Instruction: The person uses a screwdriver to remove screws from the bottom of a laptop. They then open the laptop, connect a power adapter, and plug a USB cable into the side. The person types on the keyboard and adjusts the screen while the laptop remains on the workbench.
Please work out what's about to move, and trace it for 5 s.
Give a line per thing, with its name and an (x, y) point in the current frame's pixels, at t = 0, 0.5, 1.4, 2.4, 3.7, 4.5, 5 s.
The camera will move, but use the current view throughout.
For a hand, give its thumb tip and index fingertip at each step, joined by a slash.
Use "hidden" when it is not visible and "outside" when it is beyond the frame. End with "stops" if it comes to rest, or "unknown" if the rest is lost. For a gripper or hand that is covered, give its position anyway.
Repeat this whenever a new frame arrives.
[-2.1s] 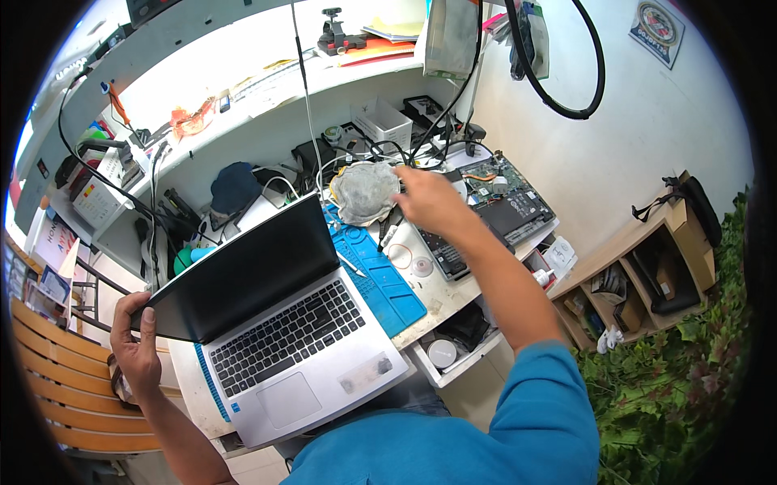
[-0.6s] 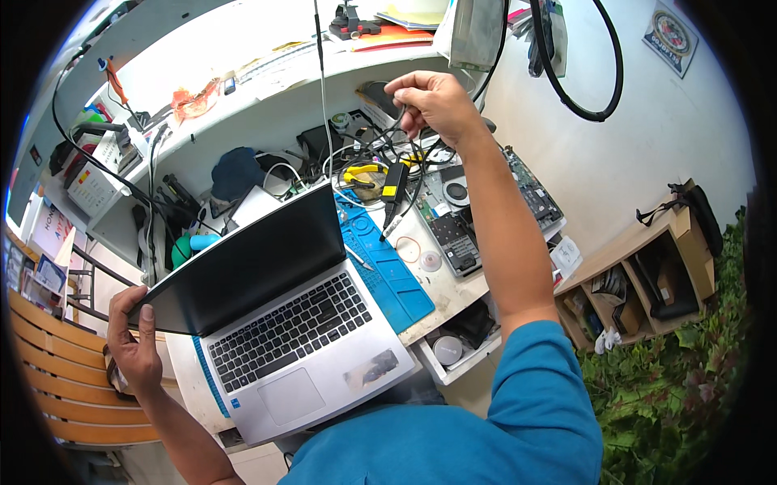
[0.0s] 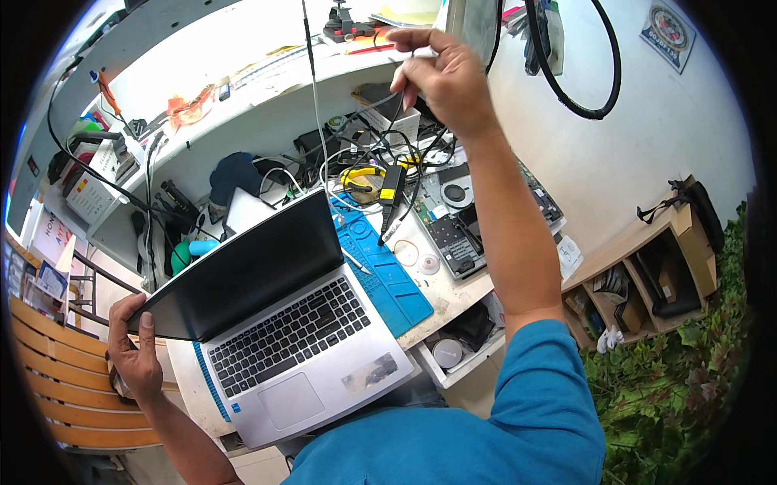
silver laptop: (279, 313) (276, 316) (276, 315) (276, 315) (275, 312) (295, 299) (302, 291)
black power cable: (399, 99) (399, 60) (274, 103) (182, 149) (173, 354) (180, 356) (193, 344)
left hand: (143, 315)/(141, 302) (144, 305)/(142, 298) (265, 127)/(258, 143) (186, 114)/(192, 101) (153, 325)/(166, 334) (187, 383)/(184, 374) (204, 367)/(204, 351)
right hand: (404, 65)/(385, 42) (401, 62)/(385, 31) (332, 36)/(357, 67) (391, 142)/(384, 131) (377, 116)/(374, 112) (390, 282)/(396, 274) (405, 287)/(403, 272)

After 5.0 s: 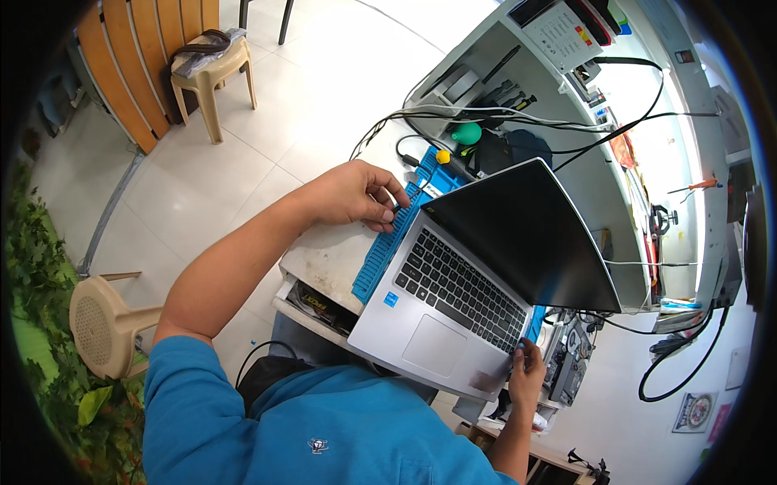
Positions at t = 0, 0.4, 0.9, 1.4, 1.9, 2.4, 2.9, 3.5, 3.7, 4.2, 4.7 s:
silver laptop: (474, 269) (478, 273) (481, 276) (479, 278) (475, 276) (475, 274) (476, 272) (501, 274) (509, 277) (526, 296) (528, 296)
black power cable: (408, 194) (424, 188) (420, 188) (425, 184) (423, 180) (420, 184) (417, 187) (445, 189) (487, 207) (515, 255) (508, 256)
left hand: (390, 220)/(401, 209) (394, 218)/(415, 211) (403, 222)/(419, 215) (404, 221)/(421, 212) (401, 219)/(425, 208) (400, 223)/(425, 209) (397, 212)/(418, 199) (444, 202)/(464, 191) (479, 220)/(490, 201) (501, 259)/(513, 249) (520, 272)/(528, 263)
right hand: (520, 351)/(524, 342) (523, 355)/(527, 344) (528, 355)/(529, 345) (527, 355)/(527, 347) (526, 352)/(526, 346) (518, 351)/(527, 342) (343, 348)/(361, 328) (393, 384)/(417, 375) (416, 409)/(438, 398) (462, 449)/(473, 441) (466, 452)/(477, 444)

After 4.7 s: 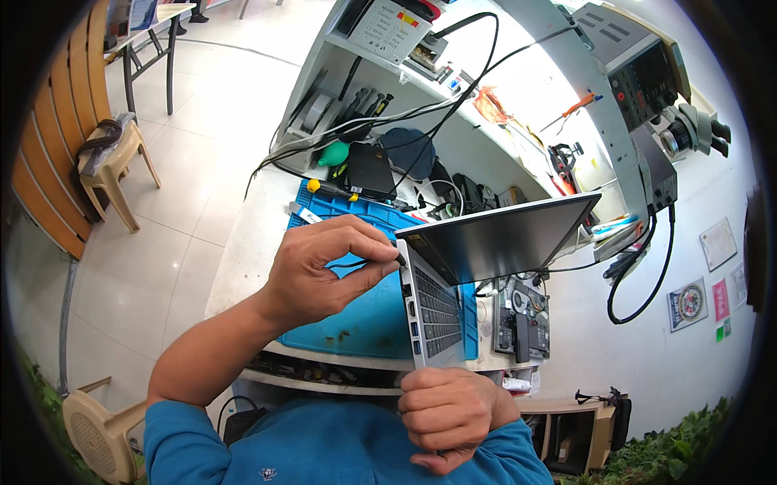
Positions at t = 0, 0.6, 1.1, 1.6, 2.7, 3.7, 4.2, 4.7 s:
silver laptop: (439, 281) (443, 281) (447, 281) (493, 284) (519, 290) (518, 302) (546, 305) (543, 316)
black power cable: (370, 261) (391, 262) (392, 247) (359, 190) (480, 264) (468, 270) (493, 279) (505, 300)
left hand: (390, 270)/(391, 260) (384, 272)/(386, 266) (386, 258)/(380, 246) (373, 137)/(392, 113) (472, 276)/(489, 258) (491, 305)/(510, 269) (514, 309)/(530, 286) (509, 330)/(533, 311)

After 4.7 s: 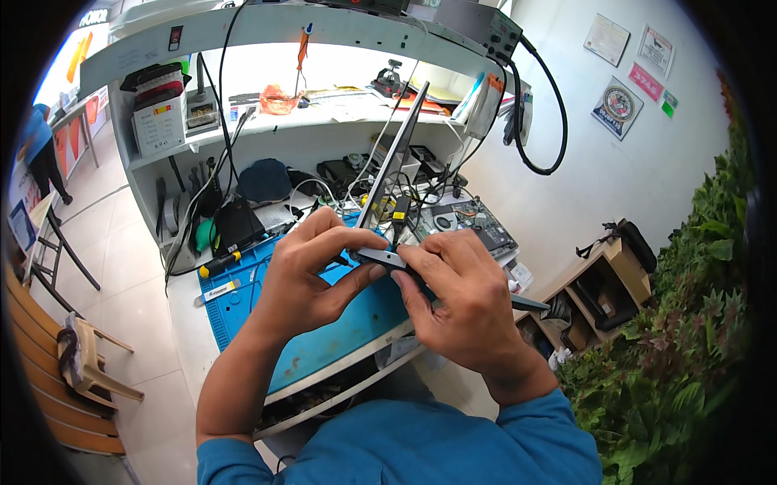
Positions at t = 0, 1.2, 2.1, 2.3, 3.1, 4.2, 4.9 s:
silver laptop: (395, 242) (383, 250) (376, 254) (375, 251) (390, 258) (365, 280) (319, 286)
black power cable: (347, 256) (351, 280) (369, 285) (367, 284) (302, 280) (275, 276) (225, 280)
left hand: (378, 275)/(380, 245) (351, 294)/(356, 257) (354, 294)/(363, 282) (354, 294)/(350, 273) (280, 292)/(294, 264) (314, 280)/(289, 263) (242, 301)/(241, 275)
right hand: (405, 280)/(407, 252) (395, 294)/(396, 277) (386, 299)/(385, 282) (383, 297)/(391, 291) (332, 318)/(340, 301) (295, 420)/(292, 406) (424, 358)/(402, 356)

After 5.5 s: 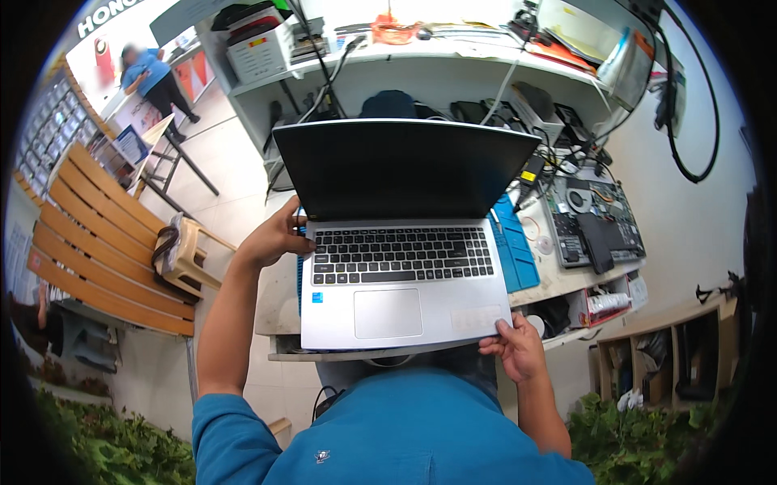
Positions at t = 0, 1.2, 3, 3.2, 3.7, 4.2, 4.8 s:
silver laptop: (401, 233) (386, 244) (403, 239) (402, 238) (403, 227) stops
left hand: (310, 250)/(318, 195) (300, 234)/(291, 222) (242, 141)/(269, 142) (265, 123)/(288, 129) (430, 239)/(438, 222) (463, 243)/(468, 229) (457, 239)/(464, 231)
right hand: (502, 321)/(495, 317) (475, 330)/(465, 323) (488, 328)/(489, 324) (491, 328)/(497, 324) (522, 316)/(525, 319) (521, 319)/(527, 322) (519, 323)/(527, 325)

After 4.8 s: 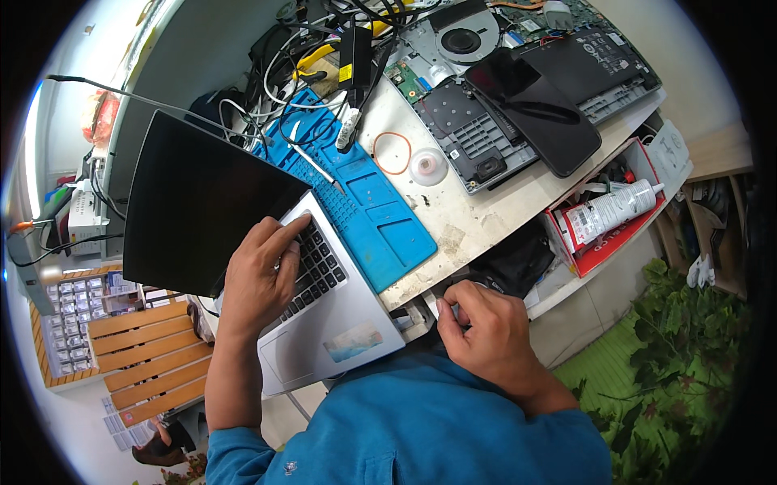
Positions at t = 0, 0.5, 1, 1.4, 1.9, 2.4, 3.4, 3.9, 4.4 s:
silver laptop: (267, 236) (267, 236) (267, 236) (267, 236) (272, 256) stops
left hand: (292, 248)/(304, 222) (289, 283)/(289, 261) (253, 321)/(247, 309) (215, 336)/(210, 326) (239, 330)/(243, 320) (238, 331)/(237, 320) (292, 355)/(270, 327) (247, 333)/(231, 314) unknown
right hand: (443, 307)/(455, 308) (444, 309)/(456, 312) (450, 298)/(465, 306) (463, 278)/(473, 282) (389, 247)/(394, 233) (383, 237)/(389, 230) (383, 256)/(382, 246) (327, 256)/(318, 226) (295, 297)/(294, 237)

